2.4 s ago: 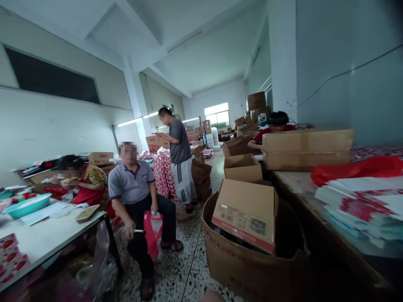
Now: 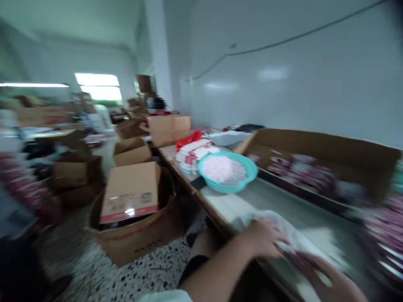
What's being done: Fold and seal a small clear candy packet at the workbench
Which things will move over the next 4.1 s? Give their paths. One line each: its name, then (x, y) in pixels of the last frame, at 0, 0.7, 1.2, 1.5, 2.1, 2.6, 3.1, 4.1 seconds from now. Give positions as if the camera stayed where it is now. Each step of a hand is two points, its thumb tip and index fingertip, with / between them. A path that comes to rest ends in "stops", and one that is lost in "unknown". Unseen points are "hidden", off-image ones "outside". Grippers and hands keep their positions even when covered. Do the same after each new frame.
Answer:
small clear plastic bag with white label: (291, 243) (294, 251) (294, 257) (292, 255) (287, 255) (287, 255) stops
left hand: (282, 256)/(288, 249) (287, 239)/(287, 241) (292, 249)/(293, 250) (287, 249)/(290, 252) (283, 249)/(286, 252) (282, 248)/(282, 252) (283, 245)/(282, 248) (282, 250)/(278, 253)
right hand: (288, 255)/(285, 254) (307, 253)/(301, 255) (314, 271)/(302, 257) (299, 273)/(285, 263) (297, 258)/(292, 252) (303, 262)/(292, 258) (301, 259)/(292, 252) (292, 242)/(286, 242)

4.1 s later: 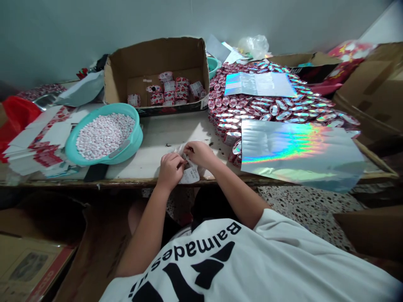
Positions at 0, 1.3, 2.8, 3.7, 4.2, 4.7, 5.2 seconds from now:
left hand: (184, 162)/(184, 166) (185, 161)/(188, 162) (186, 155)/(186, 147) (180, 155)/(180, 154) (184, 160)/(186, 160) (185, 160)/(185, 162) (184, 161)/(183, 163)
right hand: (187, 151)/(185, 154) (188, 155)/(189, 154) (192, 155)/(189, 156) (190, 158)/(187, 160) stops

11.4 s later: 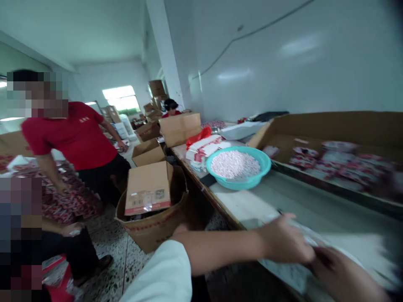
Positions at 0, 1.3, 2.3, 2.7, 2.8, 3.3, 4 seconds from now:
small clear plastic bag with white label: (310, 250) (284, 238) (284, 237) (284, 234) (284, 234) (282, 235) (280, 235)
left hand: (297, 239)/(293, 247) (284, 228)/(287, 231) (281, 234)/(286, 234) (279, 232)/(289, 232) (277, 232)/(284, 235) (280, 236)/(278, 237) (278, 234)/(277, 233)
right hand: (300, 250)/(297, 256) (298, 235)/(299, 242) (293, 243)/(294, 249) (292, 240)/(285, 240) (293, 241)/(283, 239) (293, 244)/(284, 240) (289, 240)/(289, 244)

